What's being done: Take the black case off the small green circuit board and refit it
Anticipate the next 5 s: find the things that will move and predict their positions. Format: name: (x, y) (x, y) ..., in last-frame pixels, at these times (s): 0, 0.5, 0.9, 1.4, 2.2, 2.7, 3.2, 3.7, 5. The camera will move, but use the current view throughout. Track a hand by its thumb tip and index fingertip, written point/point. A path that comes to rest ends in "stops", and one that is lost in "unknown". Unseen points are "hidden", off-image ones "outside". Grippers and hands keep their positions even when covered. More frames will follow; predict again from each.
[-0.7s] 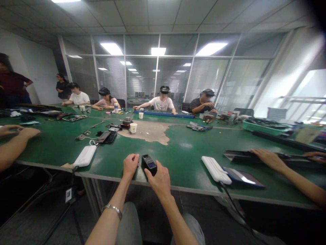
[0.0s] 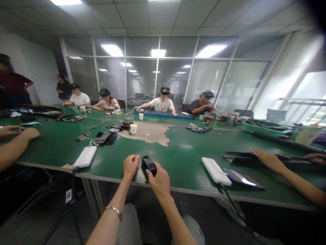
black plastic case: (149, 165) (160, 154) (159, 163) (159, 163) (151, 159) (148, 165) (150, 167) (149, 166) (160, 165)
left hand: (138, 156)/(139, 161) (138, 156)/(139, 161) (138, 156)/(139, 161) (139, 156)/(139, 161) (136, 156)/(137, 158) (137, 156)/(138, 157) (136, 157)/(137, 160) (132, 159)/(131, 163) (133, 160)/(132, 165)
right hand: (150, 170)/(155, 163) (161, 159)/(166, 153) (161, 166)/(164, 161) (161, 167)/(168, 159) (153, 161)/(157, 155) (147, 169)/(155, 158) (150, 171)/(154, 162) (149, 170)/(154, 163) (161, 168)/(167, 161)

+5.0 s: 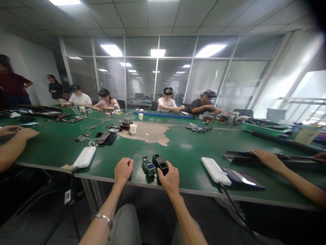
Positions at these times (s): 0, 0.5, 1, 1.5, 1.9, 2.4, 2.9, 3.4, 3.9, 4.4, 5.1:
black plastic case: (160, 165) (160, 165) (150, 159) (148, 166) (150, 167) (150, 159) (161, 162) (161, 164) (161, 164) (151, 159) (148, 166)
right hand: (160, 168)/(167, 161) (161, 167)/(166, 162) (150, 161)/(155, 157) (149, 169)/(154, 163) (149, 171)/(158, 162) (151, 163)/(155, 157) (163, 165)/(167, 160) (162, 167)/(171, 160) (162, 167)/(167, 162) (153, 162)/(158, 157) (149, 169)/(155, 163)

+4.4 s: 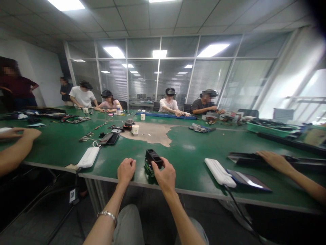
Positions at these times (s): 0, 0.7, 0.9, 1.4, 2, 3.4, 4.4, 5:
black plastic case: (154, 159) (151, 167) (151, 167) (151, 167) (164, 157) (164, 159) (151, 168) (151, 162)
right hand: (155, 162)/(160, 158) (152, 170)/(157, 163) (151, 173)/(158, 164) (152, 171)/(157, 164) (165, 162)/(170, 157) (165, 163)/(170, 158) (151, 173)/(157, 164) (152, 166)/(156, 159)

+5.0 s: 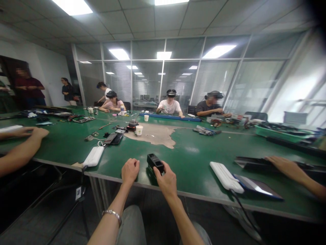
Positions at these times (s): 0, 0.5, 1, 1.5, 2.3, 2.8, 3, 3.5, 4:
black plastic case: (155, 163) (167, 162) (167, 165) (167, 165) (158, 161) (156, 164) (155, 167) (155, 169) (156, 165)
right hand: (157, 167)/(161, 161) (169, 166)/(174, 161) (168, 171)/(176, 162) (167, 169)/(175, 162) (160, 163)/(165, 159) (157, 166)/(161, 162) (156, 171)/(161, 165) (156, 172)/(163, 163) (157, 167)/(161, 161)

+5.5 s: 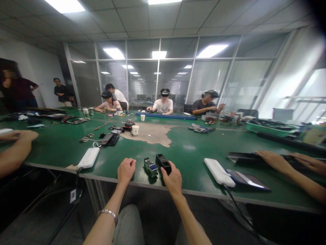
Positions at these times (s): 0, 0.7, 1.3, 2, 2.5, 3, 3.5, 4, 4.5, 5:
black plastic case: (164, 164) (152, 161) (151, 167) (149, 165) (151, 156) (161, 162) (161, 164) (161, 164) (152, 159) (149, 165)
right hand: (164, 167)/(169, 161) (152, 163)/(157, 155) (151, 172)/(158, 161) (148, 171)/(156, 161) (151, 160)/(157, 153) (161, 166)/(167, 160) (161, 169)/(169, 160) (162, 166)/(167, 160) (151, 162)/(157, 156) (149, 169)/(156, 159)

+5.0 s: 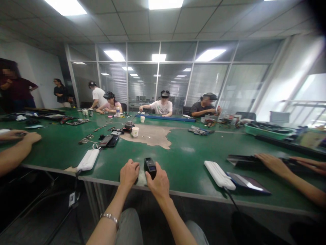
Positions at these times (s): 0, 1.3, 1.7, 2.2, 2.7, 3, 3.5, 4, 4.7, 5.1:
black plastic case: (150, 167) (151, 166) (160, 158) (161, 166) (162, 167) (162, 167) (159, 160) (152, 164) (151, 168) (150, 169)
right hand: (149, 172)/(157, 162) (150, 169)/(155, 163) (160, 162)/(165, 157) (161, 169)/(166, 163) (162, 171)/(168, 162) (162, 171)/(167, 163) (160, 163)/(165, 156) (151, 166)/(157, 158) (150, 173)/(157, 164) (150, 172)/(156, 165)

